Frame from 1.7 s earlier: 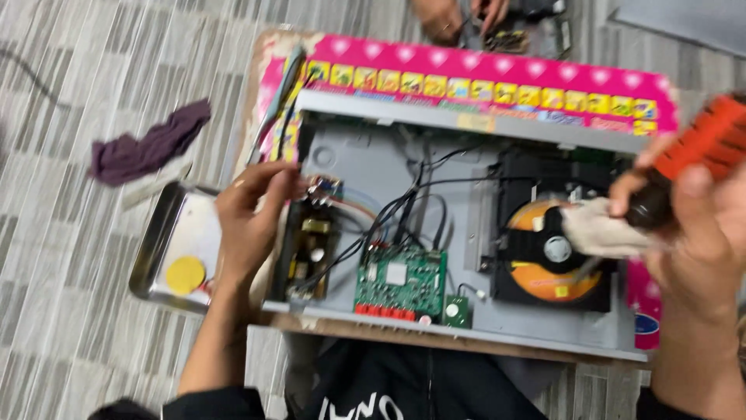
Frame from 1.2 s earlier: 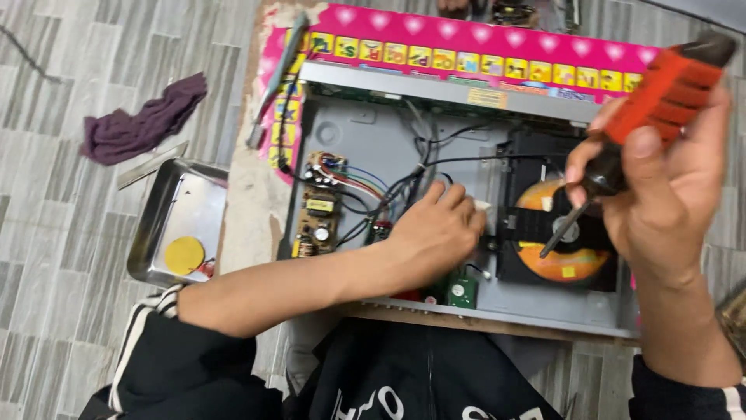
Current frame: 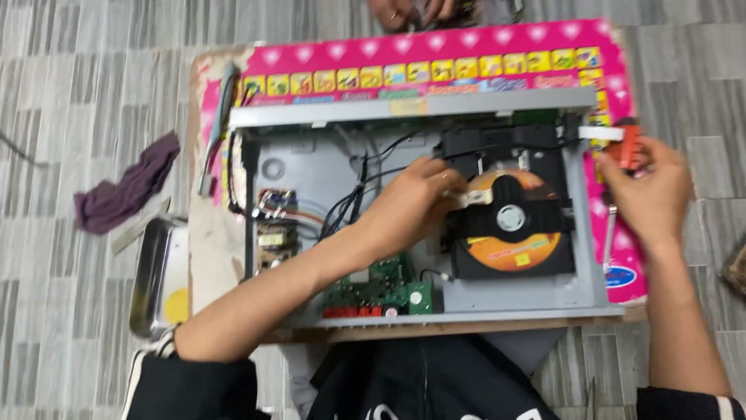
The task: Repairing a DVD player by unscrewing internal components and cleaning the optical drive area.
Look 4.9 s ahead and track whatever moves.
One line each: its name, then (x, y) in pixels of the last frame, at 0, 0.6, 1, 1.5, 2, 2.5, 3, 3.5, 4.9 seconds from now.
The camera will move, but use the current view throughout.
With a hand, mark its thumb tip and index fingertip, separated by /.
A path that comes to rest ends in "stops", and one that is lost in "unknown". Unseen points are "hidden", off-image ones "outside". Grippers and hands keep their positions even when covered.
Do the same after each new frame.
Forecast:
orange-handled screwdriver: (620, 187) (599, 184) (593, 181) stops
small white cleaning wipe: (473, 198) (467, 193) (499, 219) (497, 127) (444, 96) (314, 122) (230, 132) (227, 128) (441, 108)
left hand: (446, 204)/(461, 189) (454, 202)/(469, 187) (483, 224)/(494, 200) (438, 196)/(426, 125) (175, 157)/(173, 140) (166, 168)/(165, 158) (178, 165)/(177, 155) (188, 158)/(189, 150) (189, 162)/(190, 151)
right hand: (604, 164)/(632, 144) (598, 165)/(624, 137) (511, 229)/(526, 185) (502, 137)/(499, 127) (442, 115)/(440, 106) (322, 132)/(316, 123) (243, 140)/(238, 131) (231, 133)/(229, 129) (453, 114)/(441, 107)

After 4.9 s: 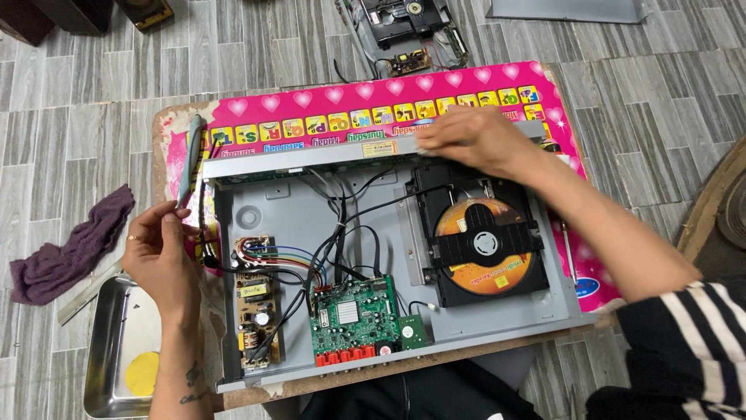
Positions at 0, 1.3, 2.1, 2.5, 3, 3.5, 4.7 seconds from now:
small white cleaning wipe: (422, 146) (548, 172) hidden hidden (545, 310) (542, 317) (440, 203)
left hand: (170, 216)/(171, 205) (174, 216)/(177, 205) (177, 218)/(177, 208) (178, 217)/(179, 208) (178, 214)/(180, 204) (178, 215)/(180, 205) (186, 219)/(189, 210)
right hand: (433, 152)/(422, 145) (559, 173)/(559, 166) (558, 257)/(555, 259) (558, 298)/(559, 300) (556, 313)/(553, 310) (550, 321)/(549, 314) (447, 209)/(444, 212)

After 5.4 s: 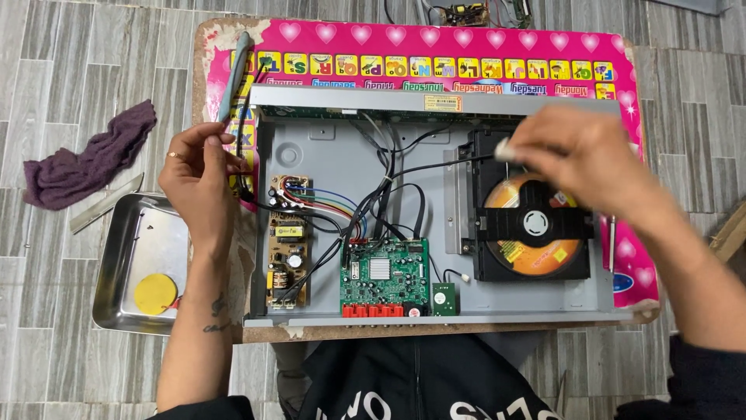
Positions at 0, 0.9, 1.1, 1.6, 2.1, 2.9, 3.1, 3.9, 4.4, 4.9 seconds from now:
small white cleaning wipe: (505, 150) (513, 137) (478, 142) (544, 134) (514, 138) (564, 173) (568, 197) (606, 197) (556, 218) (565, 231)
right hand: (511, 160)/(507, 155) (522, 136)/(520, 141) (492, 142)/(484, 142) (560, 137)/(553, 136) (529, 140)/(518, 139) (582, 185)/(570, 178) (587, 201)/(578, 199) (622, 205)/(610, 196) (566, 231)/(558, 220) (578, 245)/(567, 236)

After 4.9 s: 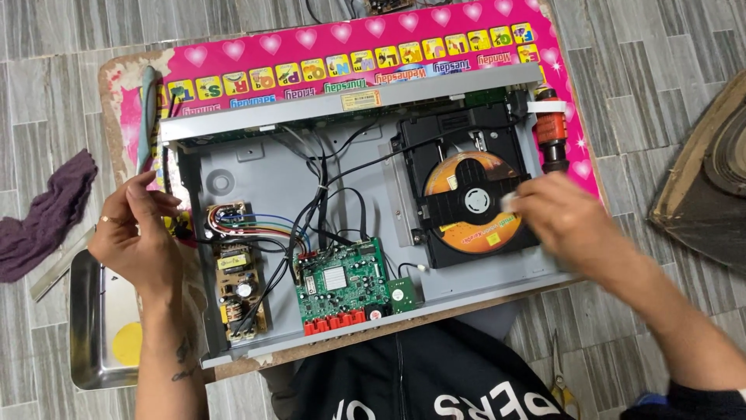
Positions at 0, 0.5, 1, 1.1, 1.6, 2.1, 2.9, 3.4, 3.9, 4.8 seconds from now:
small white cleaning wipe: (509, 203) (506, 184) (461, 171) (465, 183) (453, 205) (447, 209) (502, 208) (421, 225) (422, 224) (561, 155)
left hand: (137, 185)/(150, 177) (138, 183)/(151, 173) (141, 186)/(152, 176) (141, 185)/(150, 175) (151, 186)/(157, 177) (141, 187)/(159, 178) (144, 185)/(153, 175) (153, 184)/(161, 176) outside (78, 205)/(114, 194)
right hand: (524, 215)/(512, 208) (519, 187)/(509, 182) (471, 173)/(465, 173) (473, 190)/(467, 186) (469, 212)/(458, 199) (451, 212)/(449, 214) (503, 217)/(503, 203) (434, 232)/(423, 221) (426, 228)/(434, 229) (565, 162)/(595, 140)

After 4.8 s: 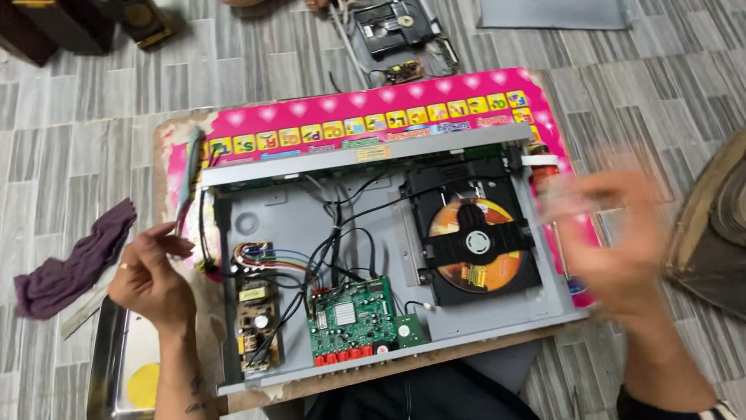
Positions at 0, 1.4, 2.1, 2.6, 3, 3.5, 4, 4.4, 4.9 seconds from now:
small white cleaning wipe: (557, 198) (537, 289) (460, 300) (422, 296) (396, 270) (367, 242) (343, 236) (333, 242) (342, 239)
left hand: (143, 235)/(170, 227) (159, 243)/(187, 230) (168, 248)/(196, 237) (174, 247)/(199, 237) (171, 238)/(196, 230) (169, 245)/(197, 236) (291, 245)/(296, 238) (328, 252)/(321, 239) (311, 246)/(335, 236)
right hand: (562, 204)/(585, 185) (543, 303)/(539, 292) (470, 311)/(461, 304) (435, 305)/(431, 299) (401, 270)/(401, 271) (380, 251)/(384, 258) (378, 249)/(364, 244) (359, 251)/(351, 247) (450, 290)/(428, 266)

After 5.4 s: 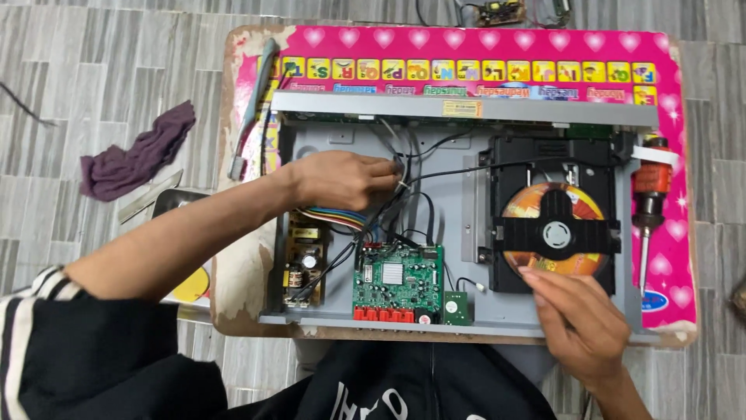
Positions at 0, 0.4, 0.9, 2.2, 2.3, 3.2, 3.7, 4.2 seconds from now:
small white cleaning wipe: (374, 177) (360, 175) hidden hidden hidden hidden (249, 160) (255, 155)
left hand: (358, 171)/(369, 180) (349, 181)/(350, 182) (327, 162)/(327, 154) (292, 153)/(301, 146) (293, 154)/(299, 145) (293, 165)/(296, 162) (244, 167)/(253, 156) (259, 160)/(255, 146)

